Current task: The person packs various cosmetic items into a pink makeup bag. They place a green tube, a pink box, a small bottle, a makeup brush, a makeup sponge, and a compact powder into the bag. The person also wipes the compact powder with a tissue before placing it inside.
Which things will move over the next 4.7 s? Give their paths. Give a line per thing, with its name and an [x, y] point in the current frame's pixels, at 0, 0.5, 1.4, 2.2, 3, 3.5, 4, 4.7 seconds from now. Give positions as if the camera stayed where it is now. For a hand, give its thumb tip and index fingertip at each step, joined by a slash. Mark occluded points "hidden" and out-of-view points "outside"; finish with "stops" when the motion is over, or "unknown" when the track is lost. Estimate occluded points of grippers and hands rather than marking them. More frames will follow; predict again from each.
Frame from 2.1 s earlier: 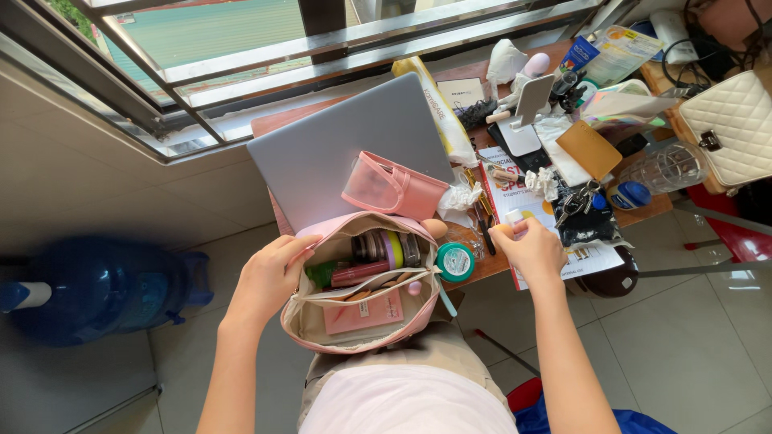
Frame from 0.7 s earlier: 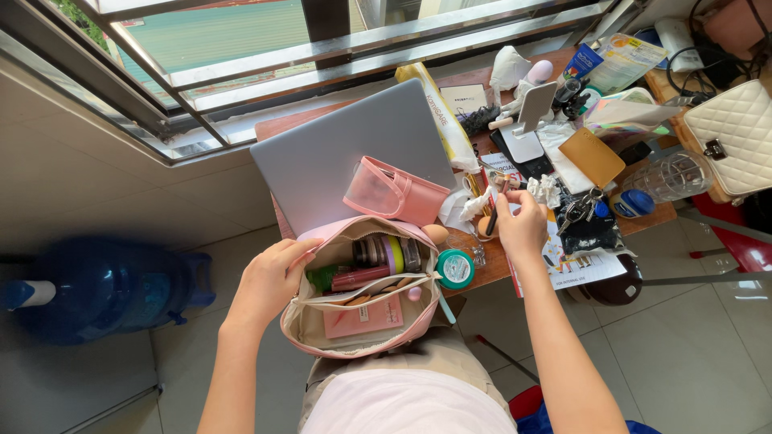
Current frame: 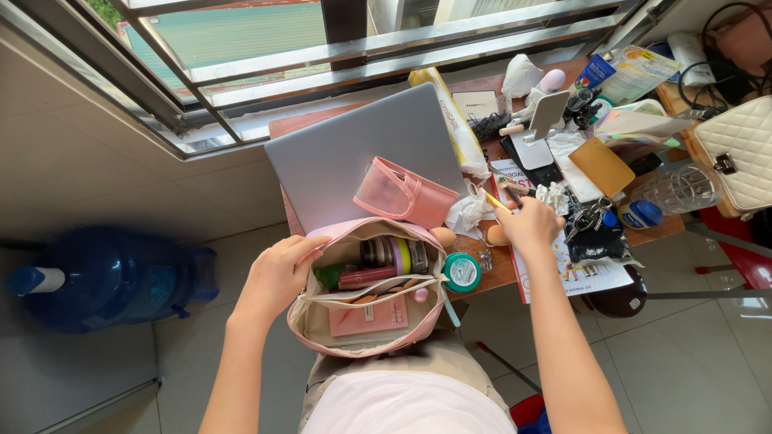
gold and pink makeup pens: [501, 201] [435, 247] [358, 260] [363, 270] [360, 272] [369, 272] stops
right hand: [501, 211]/[509, 211] [466, 253]/[464, 247] [375, 273]/[371, 257] [386, 274]/[392, 266] [397, 281]/[389, 270] [398, 294]/[385, 281] [414, 263]/[417, 260] [521, 197]/[520, 185]

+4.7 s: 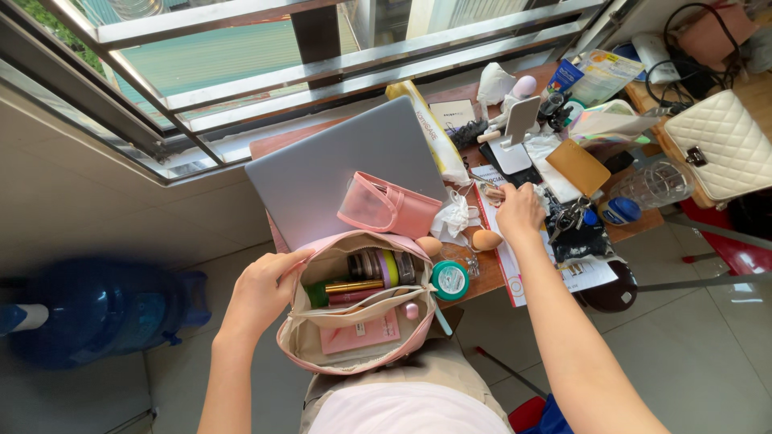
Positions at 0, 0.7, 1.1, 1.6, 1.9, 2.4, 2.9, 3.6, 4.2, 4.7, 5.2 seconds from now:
beige concealer tube with black cap: [495, 193] [510, 211] [517, 215] [497, 215] [485, 221] [468, 238] hidden hidden [455, 274] [481, 254] [520, 232]
round teal jar: [449, 280] [449, 280] [449, 280] [449, 280] [449, 280] [454, 274] [481, 258] [481, 253] [490, 258] stops
left hand: [300, 267]/[309, 252] [340, 251]/[330, 222] [337, 277]/[347, 275] [374, 366]/[372, 325] [369, 367]/[368, 315] [356, 317]/[349, 314] [338, 300]/[336, 294] [318, 306]/[318, 303] [324, 299]/[324, 295] [332, 303]/[333, 299] [340, 304]/[327, 289]
right hand: [503, 201]/[501, 189] [496, 212]/[498, 209] [492, 243]/[499, 229] [471, 248]/[482, 226] [467, 249]/[469, 238] [450, 300]/[457, 256] [492, 275]/[484, 239] [454, 277]/[468, 274] [437, 306]/[453, 304] [456, 273]/[467, 276] [514, 241]/[533, 213]

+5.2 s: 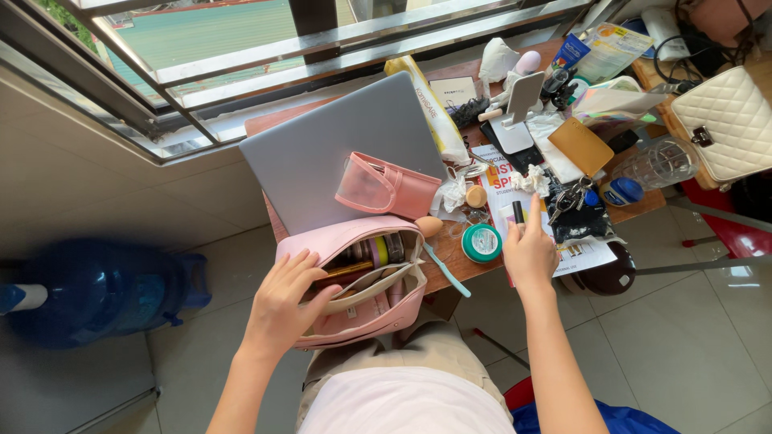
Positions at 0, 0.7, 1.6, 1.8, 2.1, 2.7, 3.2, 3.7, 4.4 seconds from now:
beige concealer tube with black cap: [519, 216] [438, 219] [382, 145] [383, 136] [387, 129] [396, 154] [355, 237] [332, 287] hidden
pale concealer tube with black cap: [490, 115] [490, 115] [490, 115] [490, 115] [490, 115] [507, 127] [442, 210] [414, 226] [394, 241]
yellow and white wipes pack: [432, 110] [432, 110] [436, 114] [441, 111] [444, 130] stops
left hand: [334, 287]/[321, 272] [435, 250]/[427, 232] [383, 154]/[376, 156] [382, 151]/[377, 150] [387, 145]/[379, 143] [393, 166]/[387, 157] [355, 250]/[347, 237] [321, 299]/[318, 290] [293, 287]/[294, 289]
right hand: [512, 226]/[533, 197] [431, 226]/[432, 225] [448, 159]/[468, 131] [459, 154]/[469, 146] [494, 142]/[491, 138] [490, 132]/[494, 136] [445, 215]/[454, 222] [433, 238]/[423, 231] [416, 249]/[408, 243]

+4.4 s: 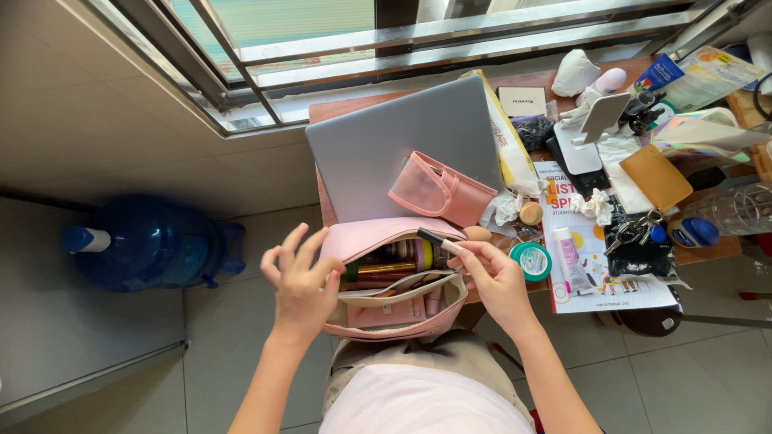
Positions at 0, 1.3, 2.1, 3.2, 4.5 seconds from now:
pale concealer tube with black cap: [443, 242] [370, 260] hidden hidden hidden
left hand: [337, 271]/[337, 274] [328, 246]/[326, 243] [331, 244]/[327, 242] [430, 202]/[435, 171] [437, 197]/[432, 151]
right hand: [463, 254]/[455, 247] [372, 267]/[365, 266] [372, 265]/[357, 248] [447, 196]/[457, 200] [450, 204]/[451, 200]

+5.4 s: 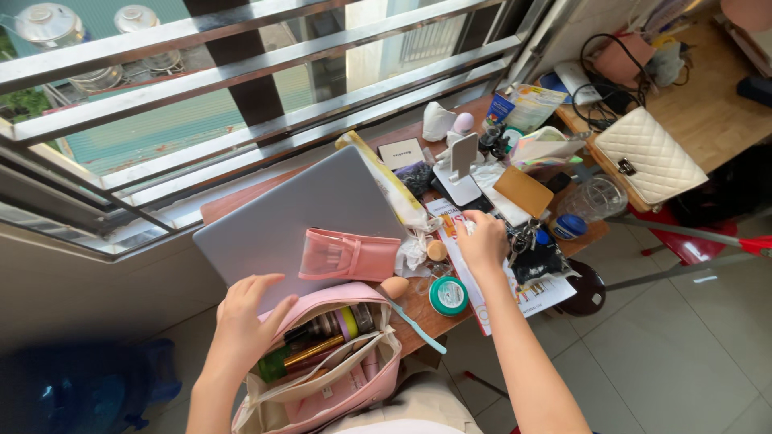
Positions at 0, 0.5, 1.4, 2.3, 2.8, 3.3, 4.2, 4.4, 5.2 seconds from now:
pink makeup bag: [321, 359] [325, 361] [326, 363] [370, 295] stops
tan wallet: [523, 190] [523, 190] [523, 190] [529, 190] [463, 222] stops
white phone stand: [460, 169] [460, 169] [460, 169] [460, 169] [462, 165] [438, 145] [450, 134] stops
white tissue packet: [499, 195] [499, 195] [499, 195] [499, 195] [499, 195] [526, 198] [480, 241] [480, 241] [513, 242]
black and clear plastic pouch: [536, 256] [536, 256] [536, 256] [536, 256] [536, 256] [536, 256] [517, 215] [516, 218] [540, 242]
flat orange powder puff: hidden hidden hidden hidden hidden hidden [557, 200] [557, 200] [538, 205]
left hand: [293, 301]/[278, 279] [317, 369]/[299, 328] [310, 355]/[302, 319] [443, 224]/[446, 184] [449, 157]/[444, 150] [420, 140]/[415, 137] [434, 183]/[426, 166] [461, 241]/[465, 208] [497, 275]/[496, 236]
right hand: [457, 225]/[463, 214] [463, 281]/[491, 251] [510, 271]/[522, 259] [519, 219]/[538, 193] [502, 217]/[509, 208] [534, 221]/[560, 206] [507, 250]/[522, 228] [499, 259]/[503, 245] [535, 217]/[538, 216]

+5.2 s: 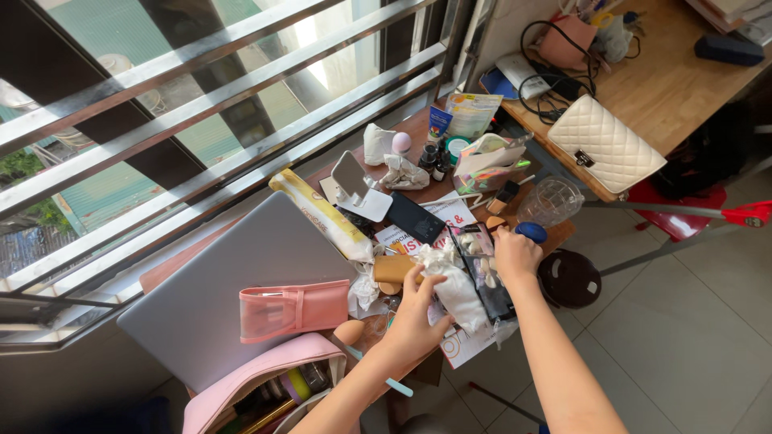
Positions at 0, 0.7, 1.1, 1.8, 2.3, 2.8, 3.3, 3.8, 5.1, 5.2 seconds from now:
pink makeup bag: [268, 389] [268, 389] [268, 389] [289, 396] [267, 427] outside outside outside stops
white tissue packet: [456, 289] [428, 312] stops
flat orange powder puff: [496, 224] [478, 250] [403, 305] [312, 396] [282, 429] outside outside outside stops
peach egg-shaped makeup sponge: [349, 332] [349, 332] [349, 332] [349, 332] [349, 332] [349, 332] [349, 332] [332, 350] [385, 328] [369, 345]
orange egg-shaped makeup sponge: [390, 287] [390, 287] [390, 287] [390, 287] [390, 287] [390, 287] [390, 287] [390, 287] [369, 314] [352, 332]
left hand: [451, 320]/[444, 278] [373, 324]/[374, 311] [248, 389]/[245, 375] outside/[279, 431] outside outside outside outside outside outside
right hand: [496, 236]/[499, 233] [499, 253]/[491, 252] [427, 295]/[420, 296] [322, 383]/[325, 375] [290, 418]/[294, 412] outside outside/[308, 433] [348, 362]/[334, 336] [373, 326]/[383, 304] [360, 344]/[366, 317]

